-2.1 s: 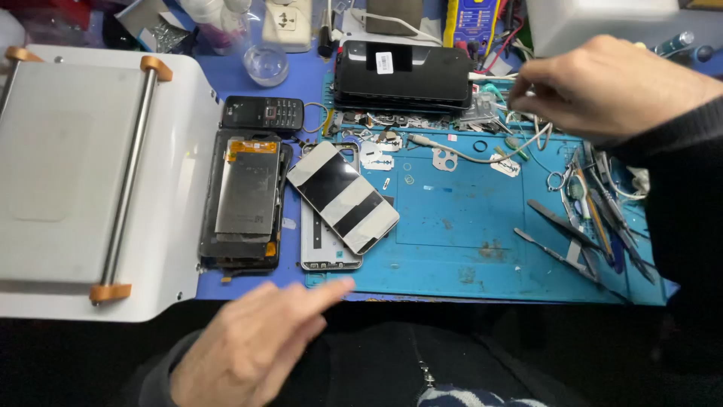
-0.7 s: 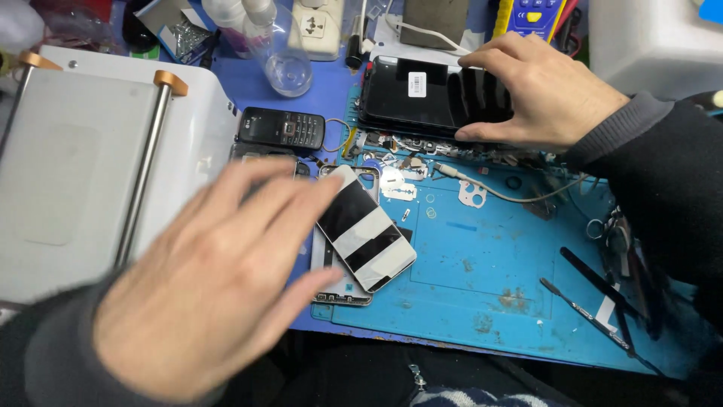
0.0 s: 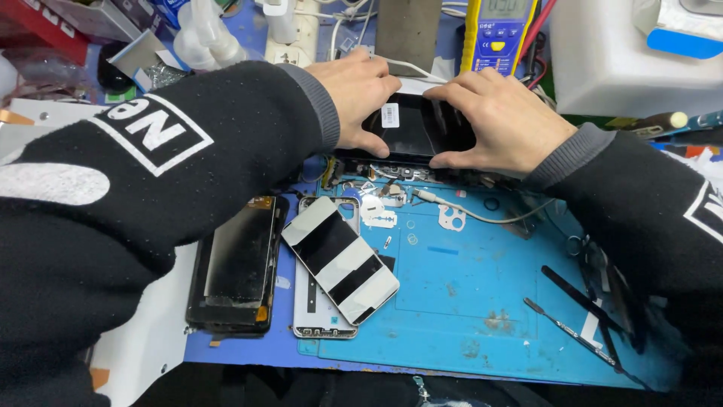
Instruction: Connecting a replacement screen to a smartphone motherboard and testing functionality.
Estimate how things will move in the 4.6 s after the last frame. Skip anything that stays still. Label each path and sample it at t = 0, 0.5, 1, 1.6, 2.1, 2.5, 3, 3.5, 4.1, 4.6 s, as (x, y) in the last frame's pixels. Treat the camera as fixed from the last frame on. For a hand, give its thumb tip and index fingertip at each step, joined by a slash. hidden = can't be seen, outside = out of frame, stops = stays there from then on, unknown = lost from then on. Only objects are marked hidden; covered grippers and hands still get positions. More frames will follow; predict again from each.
black smartphone with barcode sticker: (409, 124) (408, 130) (412, 128) (412, 129) (416, 130) (414, 130) (419, 124) (419, 96) (385, 127) (371, 159)
left hand: (381, 155)/(386, 82) (382, 161)/(390, 86) (382, 161)/(393, 86) (382, 165)/(397, 90) (386, 165)/(404, 90) (384, 166)/(410, 87) (389, 155)/(422, 73) (398, 101)/(347, 23) (364, 159)/(289, 113) (354, 155)/(283, 129)
right hand: (438, 165)/(434, 92) (437, 168)/(428, 90) (441, 171)/(427, 87) (440, 175)/(428, 86) (442, 173)/(428, 88) (440, 172)/(433, 92) (449, 169)/(444, 84) (444, 144)/(452, 49) (416, 165)/(420, 87) (404, 187)/(400, 121)

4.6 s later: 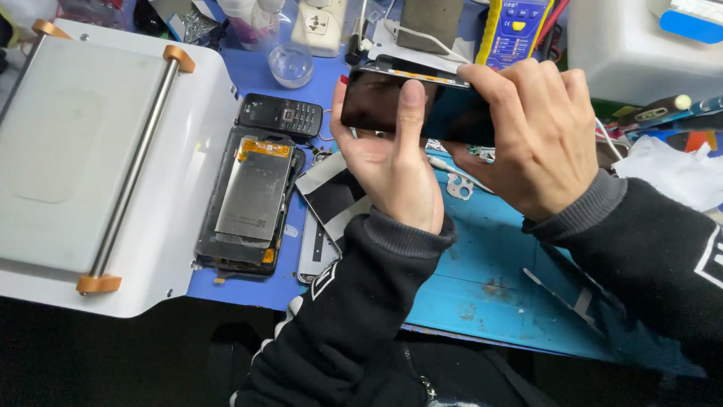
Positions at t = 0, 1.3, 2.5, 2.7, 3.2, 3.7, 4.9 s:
black smartphone with barcode sticker: (429, 107) (449, 121) (445, 119) (449, 116) (448, 121) (453, 125) (458, 125)
left hand: (421, 94)/(349, 73) (430, 97)/(370, 77) (418, 95)/(374, 89) (421, 96)/(371, 80) (426, 93)/(374, 81) (436, 97)/(381, 81) (444, 96)/(389, 76)
right hand: (453, 143)/(469, 64) (473, 86)/(474, 96) (472, 81)/(466, 87) (476, 79)/(475, 88) (476, 92)/(473, 97) (486, 96)/(482, 99) (490, 97)/(486, 101)

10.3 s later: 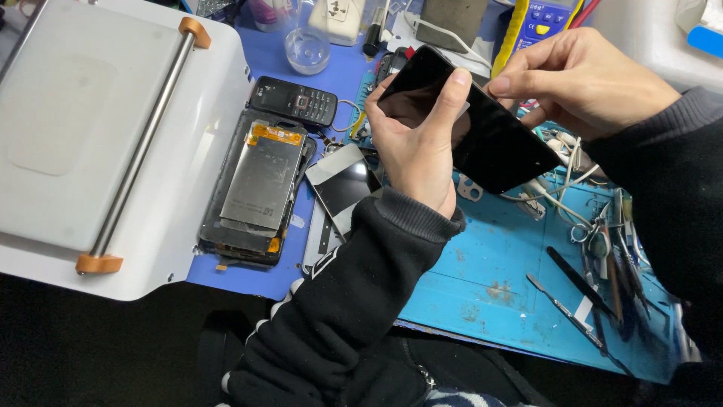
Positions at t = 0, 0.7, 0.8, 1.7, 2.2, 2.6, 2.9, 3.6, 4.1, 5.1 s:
black smartphone with barcode sticker: (469, 121) (468, 120) (468, 119) (466, 117) (467, 117) (466, 117) (467, 113) (475, 106) (472, 104) (468, 111)
left hand: (458, 80)/(409, 70) (458, 80)/(406, 69) (458, 80)/(404, 67) (456, 77)/(404, 64) (456, 77)/(406, 64) (453, 78)/(406, 66) (455, 74)/(402, 60) (396, 84)/(426, 57) (365, 97)/(419, 68) (407, 97)/(446, 73)
right hand: (506, 86)/(497, 92) (505, 85)/(497, 94) (503, 87)/(495, 95) (498, 96)/(489, 98) (495, 93)/(490, 96) (493, 93)/(489, 95) (493, 87)/(491, 88) (501, 75)/(496, 79) (501, 73)/(497, 78) (497, 79)/(491, 82)

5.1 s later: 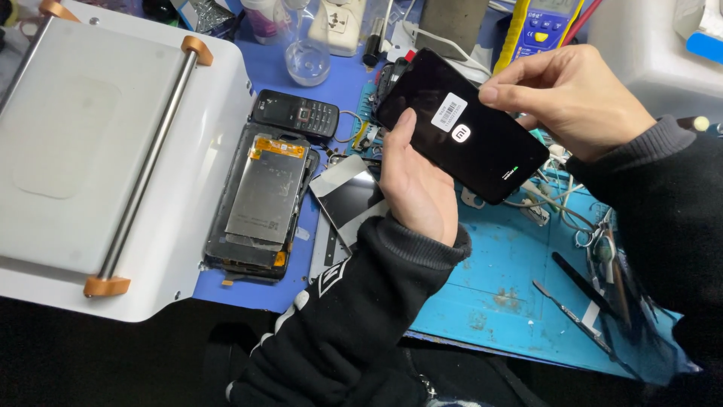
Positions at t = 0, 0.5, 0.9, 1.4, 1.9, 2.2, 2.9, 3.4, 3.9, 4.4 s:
black smartphone with barcode sticker: (463, 125) (466, 125) (468, 125) (471, 128) (467, 133) (460, 136) (451, 130) (451, 136) (457, 133) (459, 132)
left hand: (402, 114)/(439, 90) (410, 115)/(432, 86) (419, 120)/(428, 94) (409, 119)/(438, 94) (376, 116)/(426, 87) (441, 118)/(439, 101) (417, 106)/(413, 125) (428, 117)/(415, 118) (413, 109)/(430, 98) (410, 105)/(445, 85)
right hand: (490, 94)/(485, 96) (490, 94)/(490, 101) (490, 94)/(497, 104) (494, 93)/(499, 101) (490, 101)/(493, 107) (490, 104)/(494, 108) (669, 223)/(659, 200) (481, 215)/(544, 105) (479, 207)/(535, 124) (515, 219)/(525, 209)

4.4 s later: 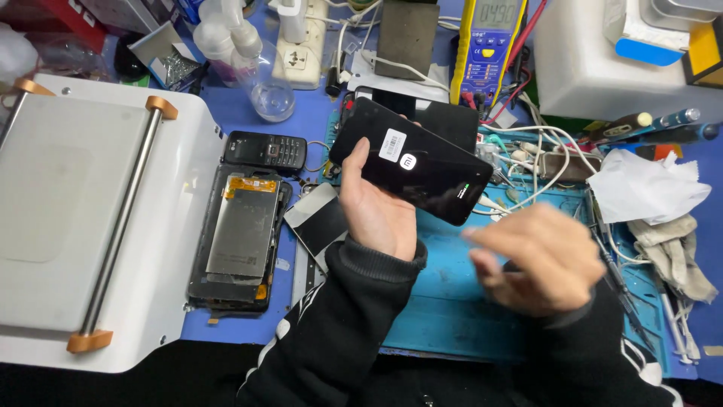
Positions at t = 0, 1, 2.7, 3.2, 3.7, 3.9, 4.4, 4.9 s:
left hand: (359, 141)/(391, 117) (319, 153)/(377, 110) (329, 155)/(380, 119) (326, 155)/(375, 124) (326, 154)/(374, 117) (322, 152)/(375, 111) (326, 156)/(375, 117) (328, 154)/(384, 117)
right hand: (463, 243)/(471, 231) (446, 251)/(465, 268) unknown

